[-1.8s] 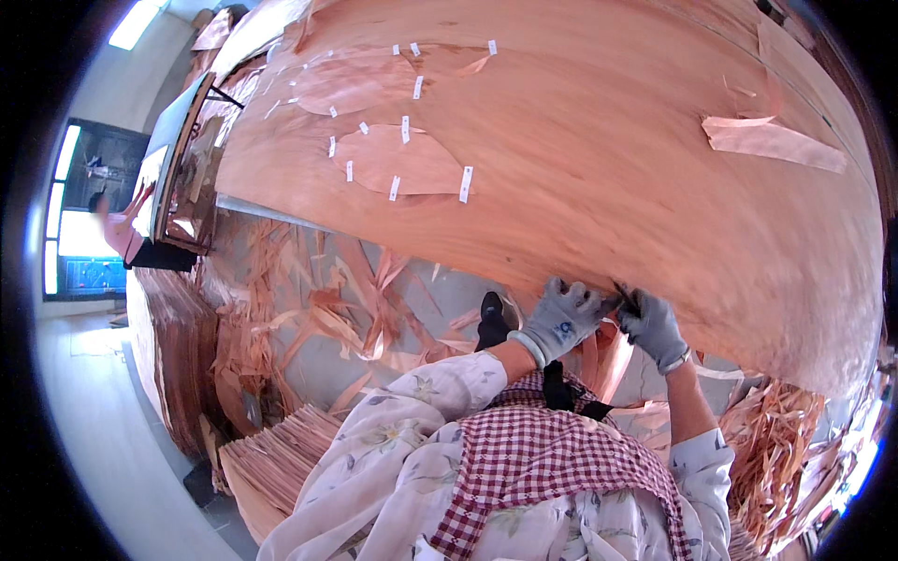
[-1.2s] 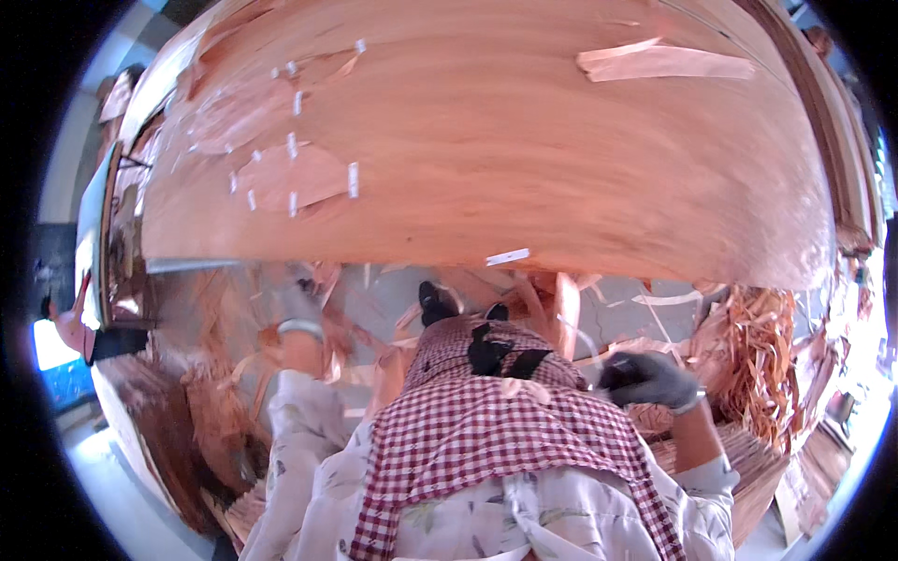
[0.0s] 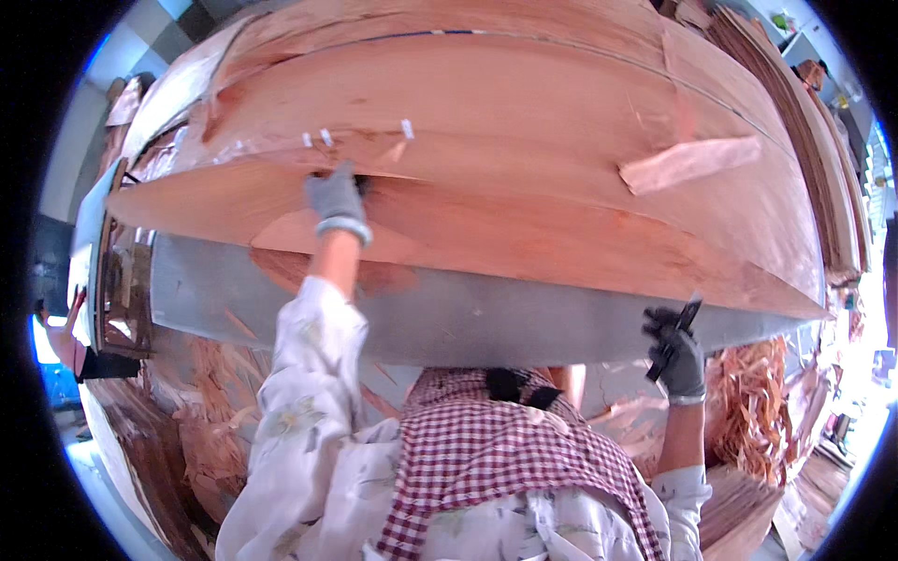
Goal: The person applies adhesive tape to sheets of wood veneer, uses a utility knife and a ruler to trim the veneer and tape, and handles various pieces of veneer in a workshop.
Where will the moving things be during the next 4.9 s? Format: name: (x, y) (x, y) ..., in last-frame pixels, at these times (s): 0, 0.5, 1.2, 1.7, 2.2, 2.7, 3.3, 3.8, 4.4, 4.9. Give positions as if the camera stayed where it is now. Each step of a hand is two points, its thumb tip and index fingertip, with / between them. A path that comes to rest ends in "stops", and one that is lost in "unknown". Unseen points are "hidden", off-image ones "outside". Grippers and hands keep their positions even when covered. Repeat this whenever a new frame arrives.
black utility knife: (675, 337) (658, 301) (683, 278) (737, 243) (707, 333) (638, 440) (631, 439) (530, 424) (468, 354) (380, 334)
large taped veneer sheet: (484, 147) (432, 152) (453, 141) (404, 95) (394, 161) (445, 264) (395, 309) (318, 273) (300, 251) (248, 240)
dark knotted veneer offcut: (330, 271) (330, 271) (317, 337) (324, 334) (324, 334) hidden hidden hidden hidden hidden
left hand: (361, 159)/(342, 159) (272, 208)/(252, 208) (253, 246)/(239, 247) (207, 159)/(212, 158) (190, 221)/(195, 208) (243, 368)/(241, 357) (281, 395)/(271, 387) (289, 317)/(271, 292) (321, 292)/(308, 260) (213, 210)/(209, 203)
right hand: (674, 330)/(670, 309) (655, 285)/(650, 271) (679, 259)/(670, 251) (727, 218)/(714, 208) (706, 316)/(700, 308) (638, 431)/(633, 424) (621, 431)/(616, 425) (516, 419)/(511, 426) (448, 358)/(451, 371) (362, 336)/(366, 347)

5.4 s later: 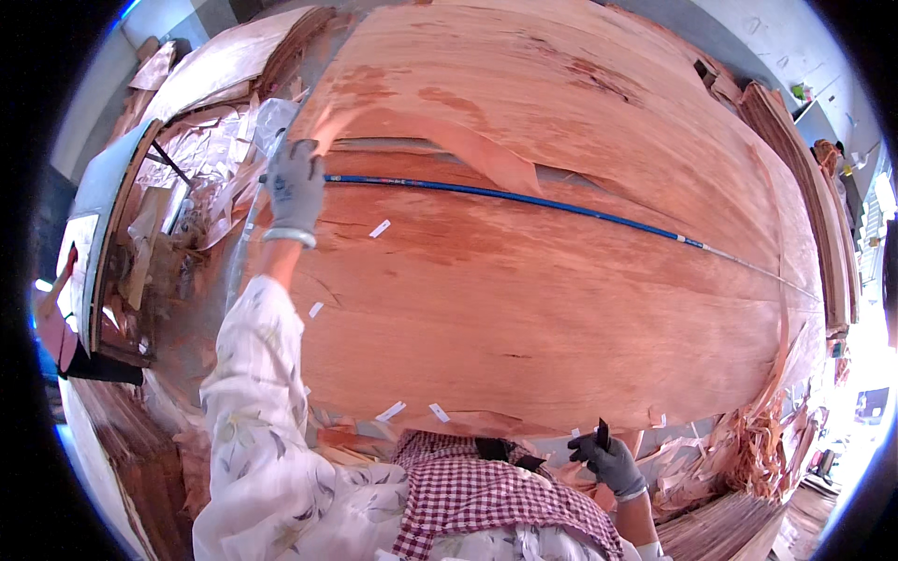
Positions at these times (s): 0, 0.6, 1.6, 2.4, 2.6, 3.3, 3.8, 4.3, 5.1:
black utility knife: (602, 439) (591, 371) (539, 387) (494, 338) (511, 315) (512, 362) (592, 340) (514, 333) (573, 339)
long pale veneer strip: (424, 132) (410, 296) (450, 344) (395, 334) (393, 332) (399, 333) (397, 330) (397, 333) (407, 333)
left hand: (317, 163)/(311, 152) (298, 385)/(300, 371) (433, 372)/(429, 344) (448, 356)/(444, 331) (462, 366)/(448, 331) (475, 349)/(446, 329) (486, 352)/(445, 328) (481, 353)/(442, 330) (482, 350)/(447, 318)
right hand: (586, 446)/(575, 445) (576, 383)/(569, 382) (539, 393)/(537, 383) (508, 349)/(514, 341) (518, 332)/(523, 326) (529, 373)/(532, 363) (598, 348)/(601, 341) (535, 339)/(533, 334) (579, 355)/(570, 335)

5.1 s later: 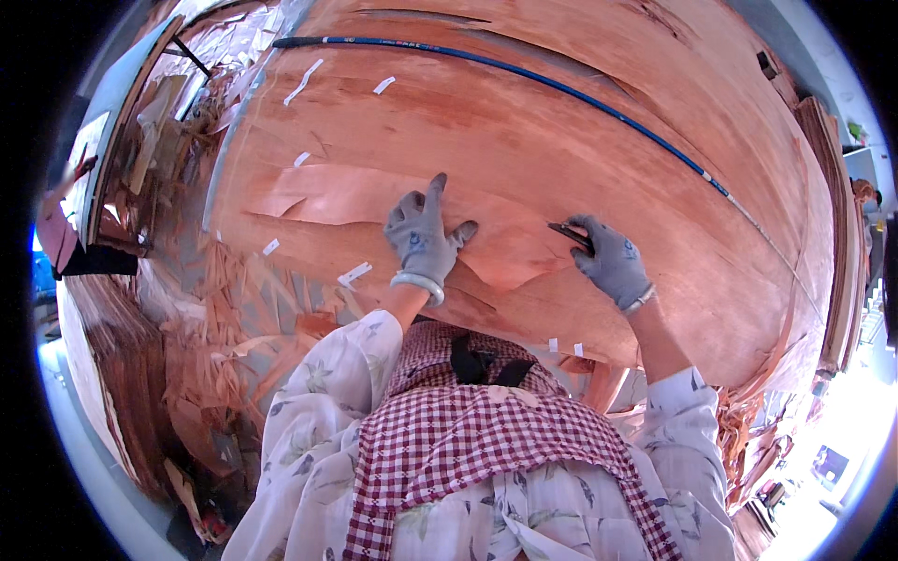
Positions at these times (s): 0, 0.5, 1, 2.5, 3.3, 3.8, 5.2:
black utility knife: (572, 236) (527, 225) (524, 227) (530, 244) (566, 251) (532, 436) (501, 415)
long pale veneer strip: (393, 196) (377, 197) (388, 203) (339, 219) hidden hidden hidden
left hand: (470, 229)/(439, 185) (458, 230)/(434, 197) (256, 283)/(247, 268) (409, 244)/(416, 229) (379, 246)/(392, 231) (507, 280)/(524, 263) (452, 375)/(450, 387)
right hand: (576, 255)/(571, 231) (522, 235)/(521, 244) (519, 241)/(521, 242) (523, 255)/(517, 250) (551, 269)/(544, 260) (517, 454)/(509, 435) (485, 425)/(489, 400)

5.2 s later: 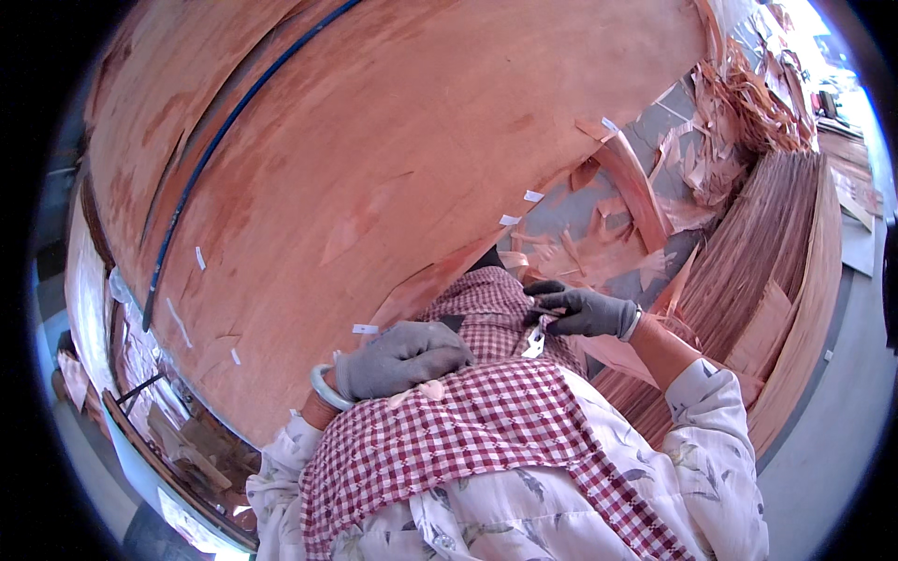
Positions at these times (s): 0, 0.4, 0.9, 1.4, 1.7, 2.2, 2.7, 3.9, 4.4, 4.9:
black utility knife: (550, 311) (564, 302) (577, 293) (565, 289) (576, 313) (607, 269) (609, 296) (609, 288) (646, 271) (592, 288)
white adhesive tape strip: (536, 338) (536, 338) (536, 338) (537, 341) (534, 343) (546, 334) (546, 334) (546, 334) (546, 334) (564, 316)
left hand: (449, 364)/(467, 365) (449, 369)/(466, 367) (449, 373)/(466, 369) (442, 390)/(445, 394) (439, 386)/(447, 388) (440, 380)/(454, 377) (440, 377)/(454, 376) (444, 389)/(485, 377) (455, 397)/(491, 383) (444, 391)/(486, 376)
right hand: (548, 332)/(528, 311) (558, 337)/(536, 315) (567, 326)/(551, 304) (550, 315)/(543, 301) (562, 343)/(547, 326) (588, 320)/(573, 299) (583, 330)/(567, 306) (589, 321)/(569, 300) (624, 300)/(609, 284) (579, 323)/(556, 301)

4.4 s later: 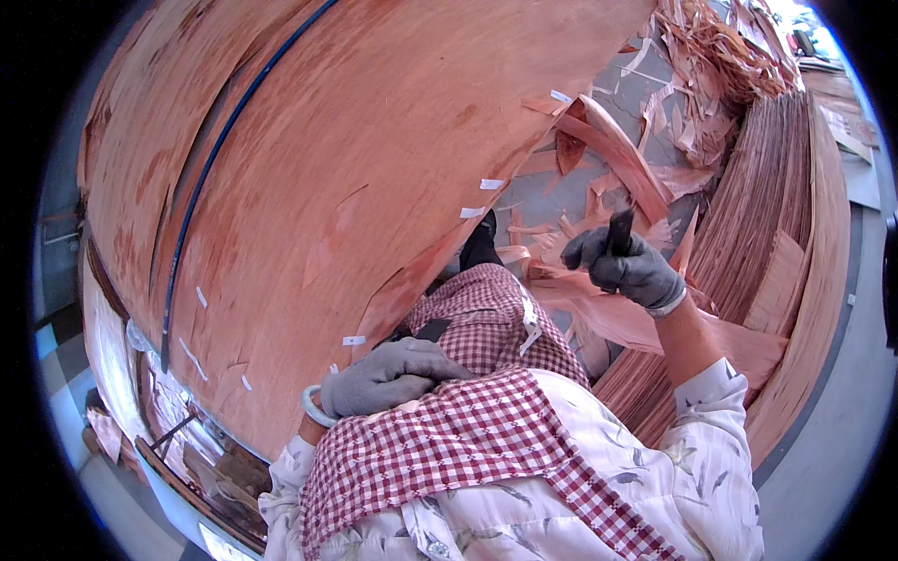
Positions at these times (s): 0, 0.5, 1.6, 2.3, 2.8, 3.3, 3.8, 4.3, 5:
black utility knife: (619, 237) (565, 265) (720, 197) (494, 233) (505, 210) (600, 179) (558, 180) (667, 120) (629, 288)
white adhesive tape strip: (529, 325) (537, 299) (632, 210) (431, 295) (446, 225) (477, 213) (508, 237) (258, 399) (412, 258)
left hand: (427, 392)/(466, 376) (416, 387)/(461, 369) (433, 284)/(439, 265) (413, 323)/(415, 306) (434, 268)/(430, 258) (473, 252)/(471, 240) (493, 276)/(493, 257) (232, 393)/(242, 383) (416, 280)/(415, 267)
right hand: (599, 272)/(582, 258) (555, 303)/(530, 284) (687, 203)/(668, 174) (479, 217)/(449, 192) (467, 258)/(449, 243) (574, 199)/(544, 197) (537, 188)/(521, 200) (652, 102)/(637, 99) (635, 305)/(614, 296)

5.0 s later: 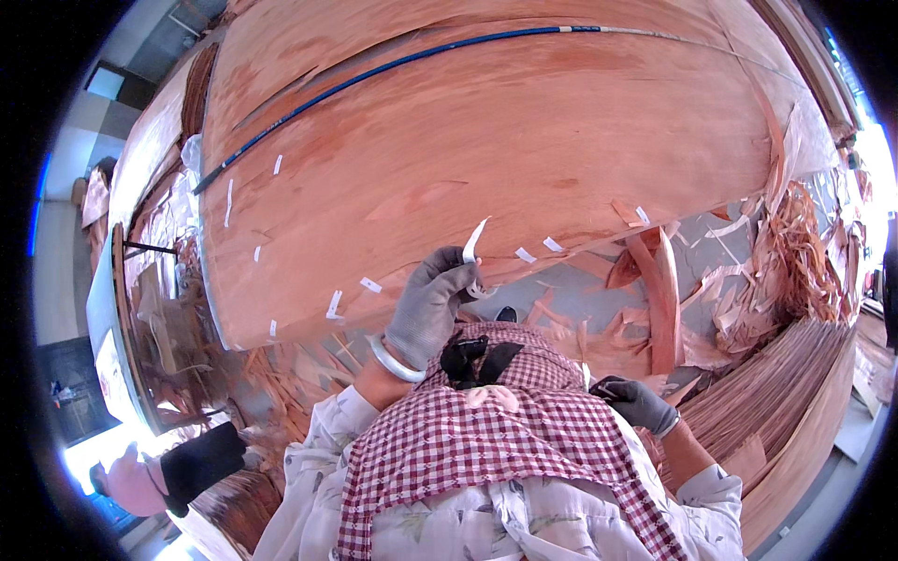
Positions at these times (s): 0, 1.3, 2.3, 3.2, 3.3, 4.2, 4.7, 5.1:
black utility knife: (606, 393) (561, 259) (524, 206) (489, 172) (489, 173) (457, 195) (427, 198) (409, 248)
white adhesive tape strip: (473, 250) (536, 260) (497, 205) (469, 184) (468, 185) (442, 206) hidden hidden
left hand: (464, 267)/(469, 258) (509, 314)/(506, 306) (438, 226)/(443, 217) (447, 222)/(446, 202) (447, 220)/(448, 195) (401, 240)/(401, 217) (413, 245)/(405, 213) (412, 250)/(412, 220)
right hand: (603, 409)/(591, 392) (551, 241)/(535, 245) (506, 211)/(511, 207) (476, 190)/(475, 186) (477, 190)/(478, 188) (447, 211)/(445, 202) (425, 213)/(439, 203) (409, 253)/(413, 250)

